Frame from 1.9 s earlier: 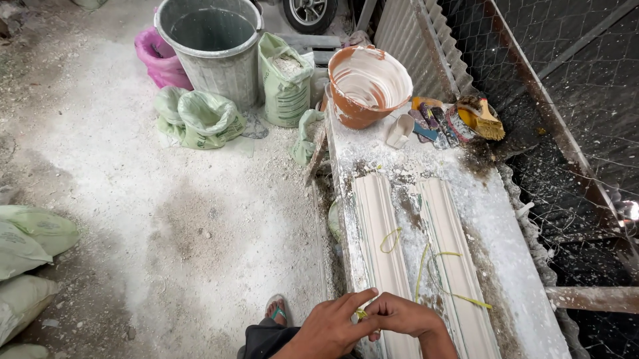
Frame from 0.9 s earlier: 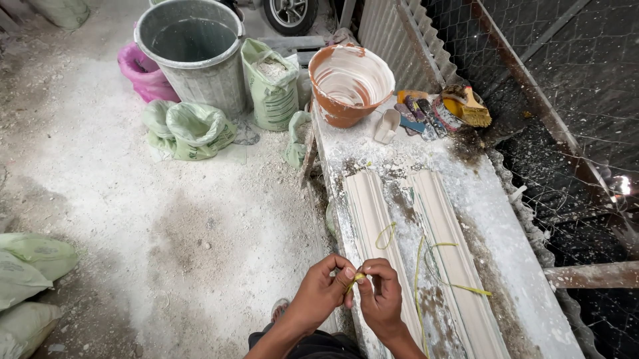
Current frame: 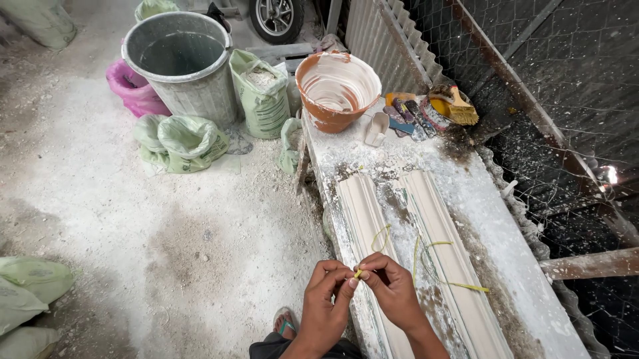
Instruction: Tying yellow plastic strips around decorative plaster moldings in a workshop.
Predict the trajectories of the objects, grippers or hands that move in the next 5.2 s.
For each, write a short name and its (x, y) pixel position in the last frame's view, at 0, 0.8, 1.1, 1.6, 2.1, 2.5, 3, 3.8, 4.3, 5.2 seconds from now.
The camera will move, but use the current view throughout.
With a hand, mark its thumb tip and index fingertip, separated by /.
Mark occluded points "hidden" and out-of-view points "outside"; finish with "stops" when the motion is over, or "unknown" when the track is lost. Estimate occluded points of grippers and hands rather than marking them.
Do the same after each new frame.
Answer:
yellow plastic strip: (357, 274) (356, 273) (354, 276) (351, 281) (367, 272) (362, 275) (374, 290) (370, 278) (371, 274) (345, 282)
left hand: (353, 280)/(355, 276) (356, 277)/(358, 280) (364, 274)/(365, 274) (363, 279)/(363, 274) (359, 283)/(357, 280) (348, 275)/(351, 278) (355, 286)/(348, 307) (375, 306)/(385, 305) (344, 278)/(353, 287) (333, 261)/(337, 260)
right hand: (364, 274)/(363, 273) (361, 285)/(360, 277) (368, 280)/(365, 275) (369, 276)/(367, 271) (386, 271)/(383, 266) (373, 282)/(362, 280) (395, 290)/(391, 299) (392, 271)/(387, 269) (402, 267)/(401, 272) (367, 295)/(372, 300)

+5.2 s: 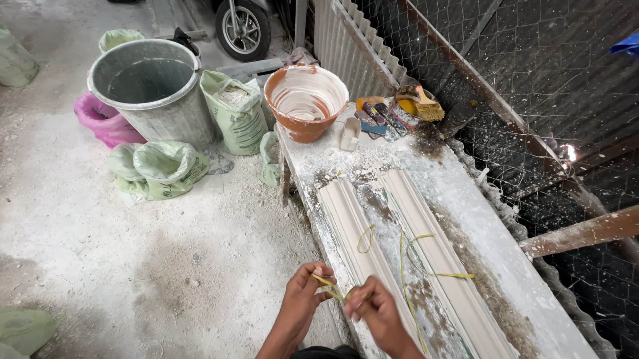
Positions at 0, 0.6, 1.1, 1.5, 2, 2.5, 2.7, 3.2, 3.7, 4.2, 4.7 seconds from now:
yellow plastic strip: (332, 288) (354, 284) (330, 292) (355, 302) (357, 265) (359, 236) stops
yellow plastic strip: (403, 284) (403, 284) (403, 284) (403, 284) (403, 284) (407, 284) (402, 274) (404, 323) outside outside outside
left hand: (317, 269)/(322, 267) (357, 314)/(353, 317) (320, 266)/(313, 268) (342, 306)/(341, 305) (348, 275)/(349, 276) (347, 293)/(339, 278) (357, 305)/(357, 297) (359, 275)/(369, 289) (432, 356)/outside outside outside
right hand: (353, 298)/(359, 302) (373, 279)/(373, 284) (345, 311)/(355, 312) (379, 295)/(381, 300) (394, 309)/(400, 301) (392, 305)/(394, 298) (394, 302)/(394, 299) (386, 337)/(378, 331) outside outside outside

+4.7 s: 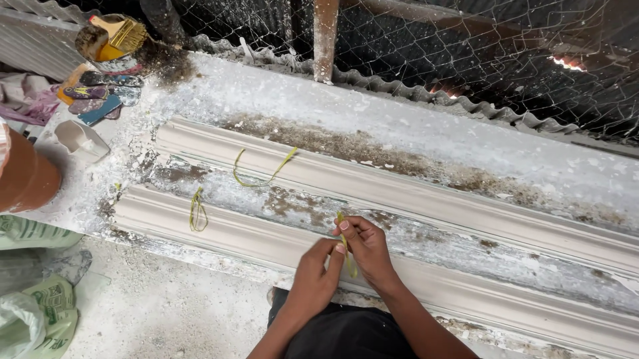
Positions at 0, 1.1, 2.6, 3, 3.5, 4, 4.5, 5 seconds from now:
yellow plastic strip: (345, 245) (331, 237) (343, 229) (327, 242) (337, 301) (330, 286) (324, 270) (316, 262)
left hand: (343, 249)/(342, 257) (291, 248)/(287, 224) (339, 260)/(339, 253) (340, 282)/(346, 269) (345, 297)/(347, 296) (330, 251)/(335, 255) (333, 248)/(337, 247) (331, 254)/(333, 246)
right hand: (343, 225)/(335, 223) (343, 240)/(340, 241) (344, 237)/(334, 235) (351, 259)/(344, 262) (351, 294)/(348, 295) (337, 250)/(339, 251) (342, 253)/(349, 248) (338, 247)/(344, 246)

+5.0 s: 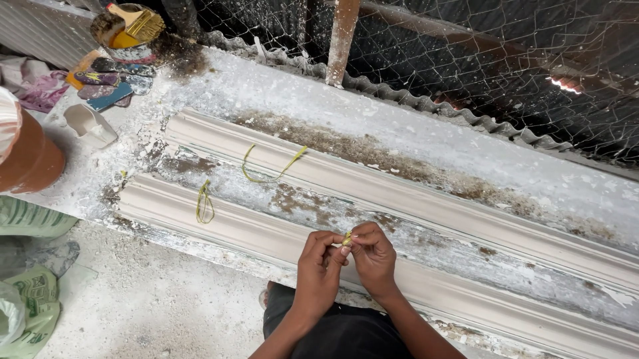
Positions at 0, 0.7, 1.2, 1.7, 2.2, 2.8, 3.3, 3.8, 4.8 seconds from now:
yellow plastic strip: (346, 240) (329, 242) (323, 250) (317, 258) (316, 263) (321, 258) (344, 246) (345, 253) (316, 247)
left hand: (345, 247)/(346, 240) (325, 245)/(332, 244) (332, 244)/(333, 250) (335, 243)/(337, 251) (330, 248)/(334, 250) (336, 247)/(336, 243) (336, 256)/(342, 251) (334, 258)/(337, 275) (313, 267)/(324, 260)
right hand: (349, 243)/(355, 242) (334, 252)/(329, 241) (336, 246)/(334, 243) (339, 245)/(340, 244) (337, 246)/(336, 247) (343, 243)/(343, 243) (343, 245)/(340, 229) (355, 250)/(350, 264) (331, 229)/(319, 227)

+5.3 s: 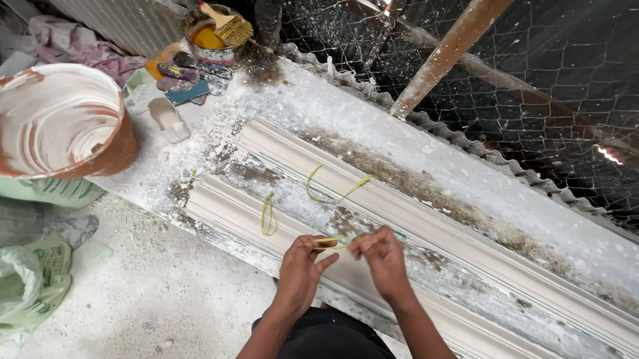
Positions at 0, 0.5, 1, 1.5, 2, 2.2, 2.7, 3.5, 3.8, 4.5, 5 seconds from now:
yellow plastic strip: (329, 243) (329, 219) (324, 225) (325, 225) (325, 216) (341, 232) (307, 225) (317, 234) (299, 229) (324, 237) (312, 234)
left hand: (308, 243)/(317, 243) (329, 242)/(334, 242) (296, 222)/(311, 228) (323, 240)/(324, 242) (297, 217)/(307, 223) (334, 251)/(342, 257) (298, 213)/(301, 213) (313, 224)/(307, 224) (296, 210)/(287, 204) (310, 247)/(321, 254) (307, 225)/(302, 230)
right hand: (361, 245)/(364, 247) (353, 224)/(356, 226) (356, 221)/(359, 221) (347, 226)/(351, 226) (358, 217)/(357, 218) (356, 216)/(355, 217) (324, 238)/(327, 238) (333, 239)/(334, 239) (313, 245)/(319, 245) (345, 220)/(345, 227) (323, 238)/(324, 241)

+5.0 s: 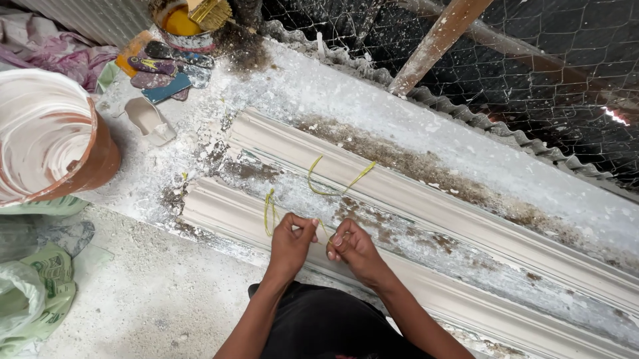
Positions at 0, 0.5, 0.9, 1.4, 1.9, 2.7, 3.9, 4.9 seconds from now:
yellow plastic strip: (326, 233) (350, 230) (349, 227) (320, 236) (314, 231) (271, 199) stops
yellow plastic strip: (327, 193) (327, 193) (327, 193) (327, 193) (327, 193) (344, 203) (343, 239) (356, 246)
left hand: (318, 222)/(312, 228) (301, 218)/(305, 209) (323, 233)/(339, 242) (312, 213)/(305, 211) (299, 239)/(301, 246) (281, 222)/(276, 217) (308, 204)/(318, 211) (353, 225)/(357, 228)
right hand: (337, 237)/(338, 238) (380, 214)/(379, 219) (370, 211)/(367, 215) (332, 246)/(338, 246) (339, 219)/(337, 217) (341, 211)/(338, 207) (372, 207)/(362, 210) (357, 218)/(347, 221)

